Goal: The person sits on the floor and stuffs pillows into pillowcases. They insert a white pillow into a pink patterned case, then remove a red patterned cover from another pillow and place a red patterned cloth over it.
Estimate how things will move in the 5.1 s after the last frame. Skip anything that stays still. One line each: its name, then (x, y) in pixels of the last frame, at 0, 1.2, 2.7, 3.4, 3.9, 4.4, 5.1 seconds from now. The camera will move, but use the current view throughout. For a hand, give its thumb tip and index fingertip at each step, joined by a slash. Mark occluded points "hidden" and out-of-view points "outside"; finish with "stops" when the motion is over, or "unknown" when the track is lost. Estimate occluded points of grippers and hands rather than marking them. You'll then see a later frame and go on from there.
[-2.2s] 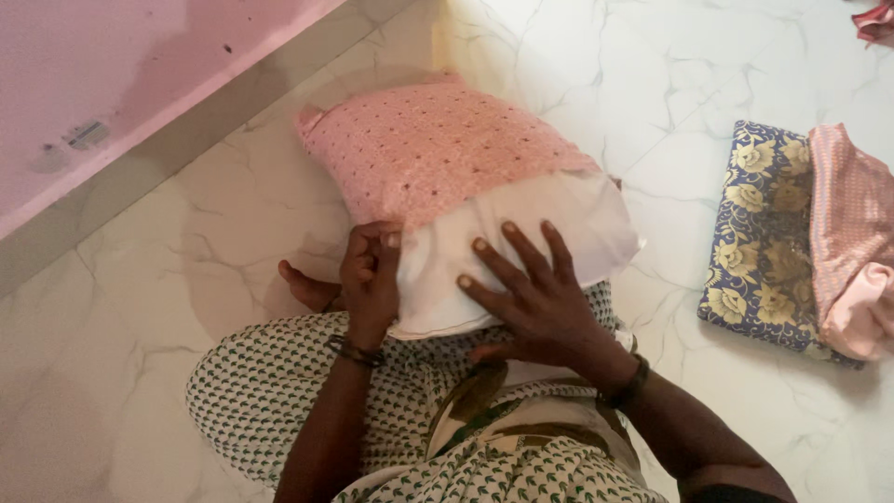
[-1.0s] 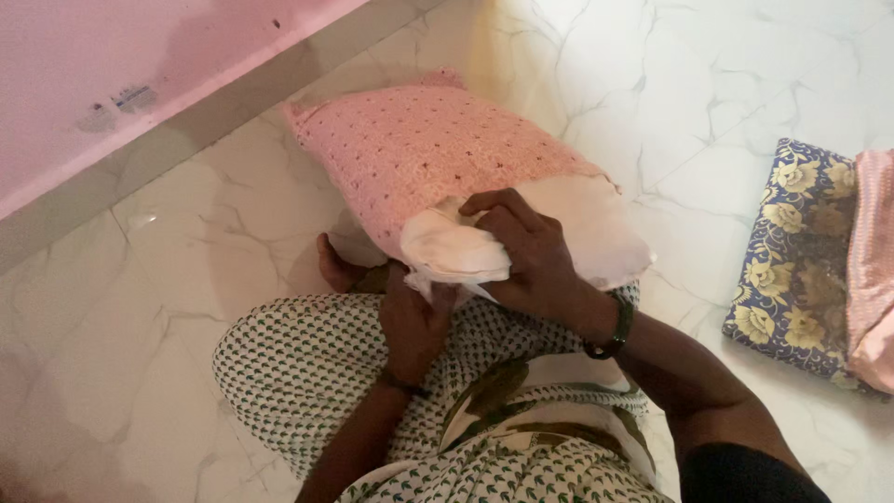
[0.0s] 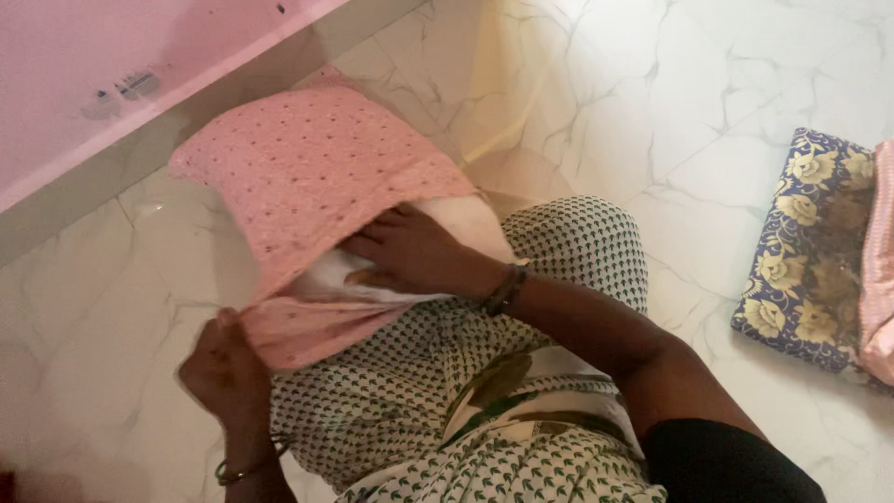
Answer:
pink dotted pillowcase: (319, 179) (400, 162) (464, 162) (472, 146) (471, 144) (443, 179) (439, 164)
white pillow: (433, 240) (333, 253) (489, 251) (514, 242) (530, 246) (526, 268) (506, 285)
left hand: (223, 314)/(239, 346) (420, 268)/(409, 228) (588, 279)/(593, 227) (361, 233)/(364, 248) (362, 222)/(360, 222) (372, 204)/(346, 212) (456, 272)/(439, 226)
right hand: (359, 266)/(346, 234) (384, 310)/(388, 331) (616, 206)/(626, 202) (429, 274)/(409, 235) (438, 294)/(428, 270) (407, 332)/(409, 315) (534, 214)/(540, 183)

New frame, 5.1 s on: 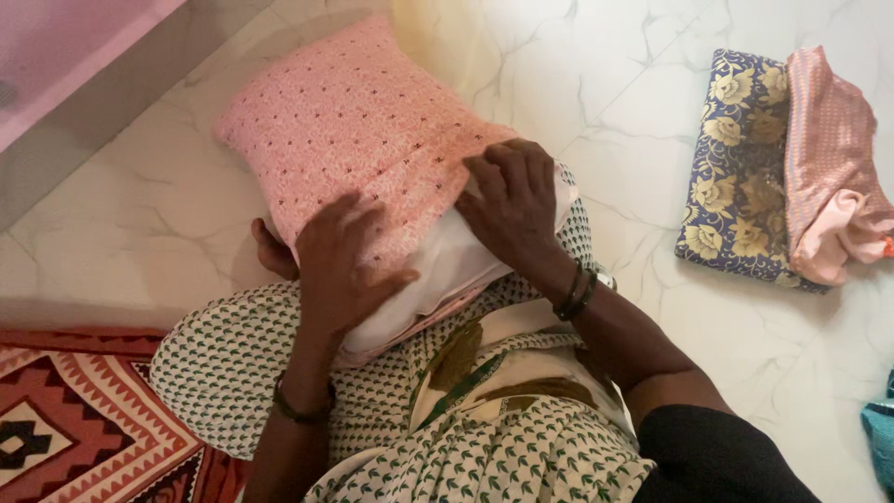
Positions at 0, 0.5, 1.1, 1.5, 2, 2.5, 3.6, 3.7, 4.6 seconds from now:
pink dotted pillowcase: (356, 147) (380, 186) (355, 150) (358, 144) (354, 165) (350, 176) (365, 159) (366, 159) (365, 150)
white pillow: (447, 265) (493, 266) (432, 230) (417, 245) (402, 248) hidden hidden hidden hidden
left hand: (395, 259)/(368, 214) (452, 336)/(450, 311) (445, 290)/(432, 240) (435, 322)/(432, 290) (282, 292)/(279, 301) (305, 309)/(280, 308) (242, 269)/(223, 260) (220, 233)/(223, 225) (532, 237)/(526, 206)
right hand: (466, 187)/(466, 154) (562, 201)/(558, 184) (514, 159)/(502, 176) (507, 179)/(523, 159) (489, 244)/(498, 211) (480, 254)/(495, 232) (537, 168)/(532, 163) (530, 155)/(521, 150) (538, 272)/(544, 285)

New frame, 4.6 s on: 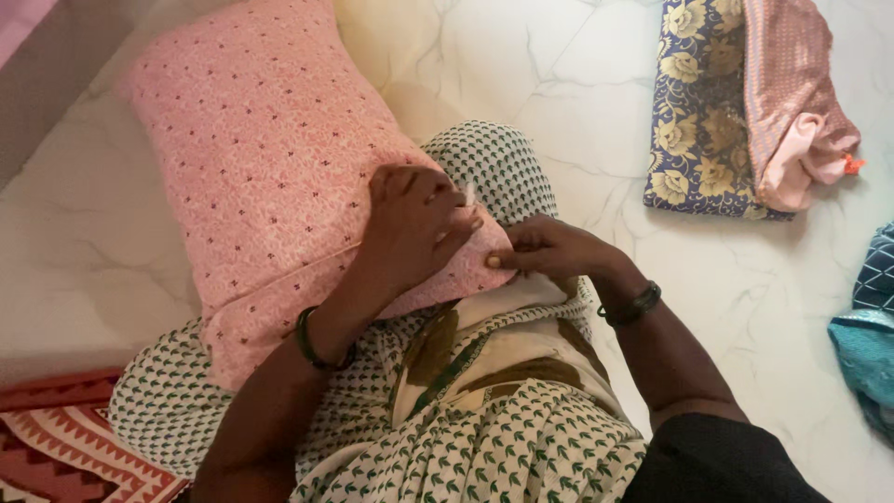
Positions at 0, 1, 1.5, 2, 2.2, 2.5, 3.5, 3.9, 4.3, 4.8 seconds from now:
pink dotted pillowcase: (279, 168) (290, 178) (289, 187) (280, 187) (274, 183) (274, 182) (272, 207) (273, 201) (278, 200) (260, 199)
white pillow: hidden hidden (348, 281) (360, 271) (358, 259) (372, 254) hidden hidden hidden hidden
left hand: (477, 229)/(466, 197) (458, 248)/(459, 240) (253, 382)/(255, 334) (220, 326)/(211, 317) (205, 294)/(199, 299) (171, 285)/(192, 287) (227, 345)/(214, 322) (293, 319)/(276, 291) (315, 356)/(317, 343) (334, 348)/(335, 338)
right hand: (492, 262)/(502, 272) (525, 251)/(526, 252) (505, 222)/(517, 228) (315, 396)/(278, 393) (251, 390)/(187, 405) (228, 358)/(194, 346) (329, 295)/(327, 277) (329, 306)/(302, 270) (363, 317)/(356, 312) (355, 316)/(372, 294)

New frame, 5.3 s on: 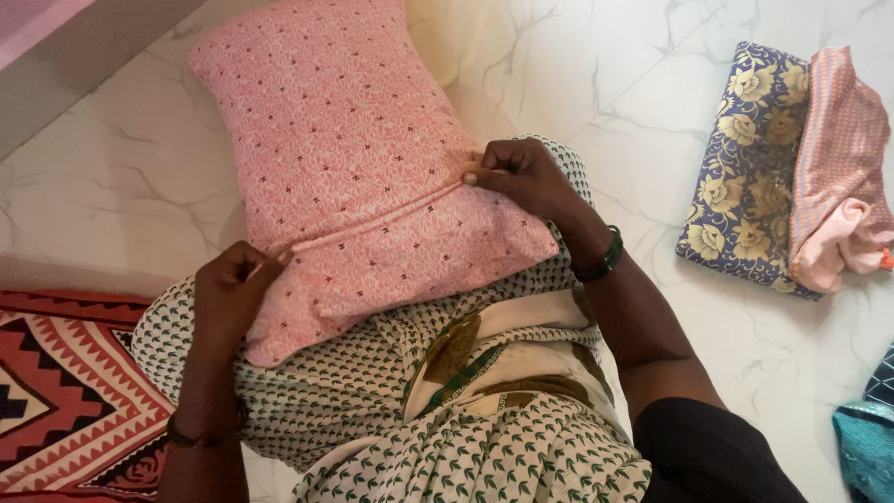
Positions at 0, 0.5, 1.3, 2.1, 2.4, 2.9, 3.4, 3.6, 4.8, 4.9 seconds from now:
pink dotted pillowcase: (356, 161) (354, 159) (343, 157) (298, 67) (315, 73) (303, 73) (306, 79) (270, 97) (317, 75) (319, 93)
left hand: (282, 257)/(266, 276) (304, 276)/(292, 236) (275, 176)/(237, 173) (282, 157)/(236, 140) (137, 162)/(117, 176) (151, 166)/(173, 178) (63, 160)/(101, 161) outside/(16, 146) (133, 138)/(168, 147) (107, 148)/(144, 155)
right hand: (468, 176)/(491, 188) (509, 150)/(511, 154) (416, 168)/(438, 116) outside (538, 63)/(556, 71) (474, 80)/(466, 91) (515, 29)/(522, 48) outside (519, 34)/(520, 77) (527, 41)/(528, 85)

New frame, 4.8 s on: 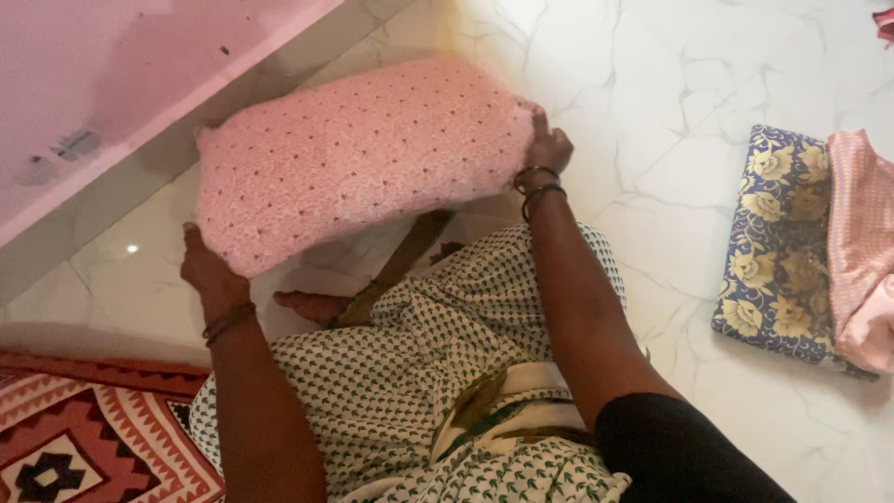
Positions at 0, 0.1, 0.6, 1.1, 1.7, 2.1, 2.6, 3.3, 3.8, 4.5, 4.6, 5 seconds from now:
pink dotted pillowcase: (360, 156) (362, 171) (369, 179) (376, 169) (376, 169) (376, 169) (376, 169) (375, 170) (400, 167) outside outside outside
left hand: (209, 214)/(234, 220) (189, 223)/(215, 227) (318, 192)/(290, 170) (331, 201)/(304, 170) (339, 193)/(308, 165) (449, 186)/(430, 148) (323, 162)/(275, 141) (254, 214)/(255, 250) (223, 205)/(248, 194) (561, 102)/(571, 100) (492, 133)/(500, 124) (190, 312)/(189, 316)
right hand: (532, 110)/(535, 145) (539, 116)/(543, 152) (394, 168)/(406, 131) (315, 197)/(313, 147) (444, 129)/(473, 95) unknown

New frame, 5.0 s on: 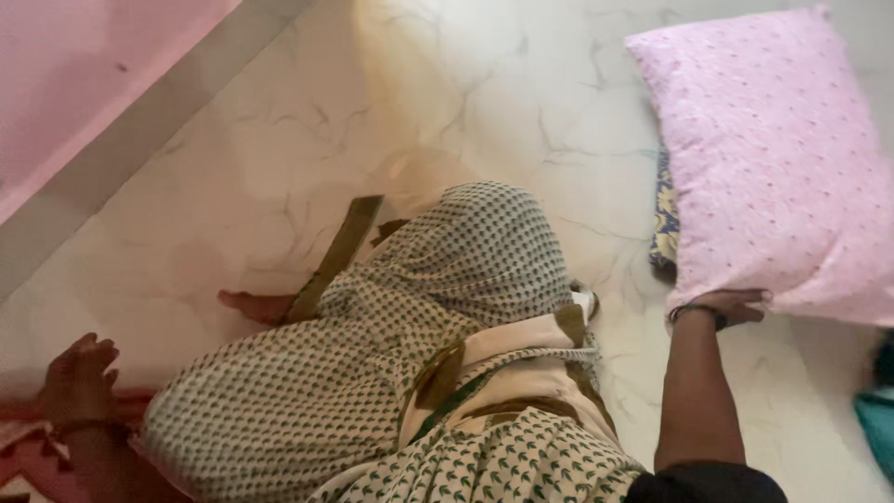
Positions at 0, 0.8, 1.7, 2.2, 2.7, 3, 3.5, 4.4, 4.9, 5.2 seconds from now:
pink dotted pillowcase: (768, 168) (697, 175) stops
red geometric patterned pillowcase: (35, 454) outside (172, 260) (198, 245) (194, 243) (167, 252) (152, 258) (161, 242) (122, 244) (76, 238)
white pillow: hidden hidden hidden hidden (354, 241) (323, 192) (323, 196) (333, 218) (313, 219) (275, 276)
left hand: (99, 345)/(103, 352) (196, 469)/(125, 497) (206, 189)/(216, 184) (372, 260)/(349, 227) (329, 229)/(330, 237) (238, 237)/(246, 241) (332, 246)/(315, 213) (264, 269)/(240, 303) (275, 232)/(245, 220) (205, 237)/(167, 205)
right hand: (774, 290)/(768, 311) (398, 210)/(400, 194) (389, 236)/(388, 229) (377, 209)/(400, 218) (366, 184)/(377, 187) (309, 191)/(306, 189) (339, 235)/(341, 219) (361, 215)/(381, 197) (291, 176)/(304, 153) (280, 283)/(252, 222)

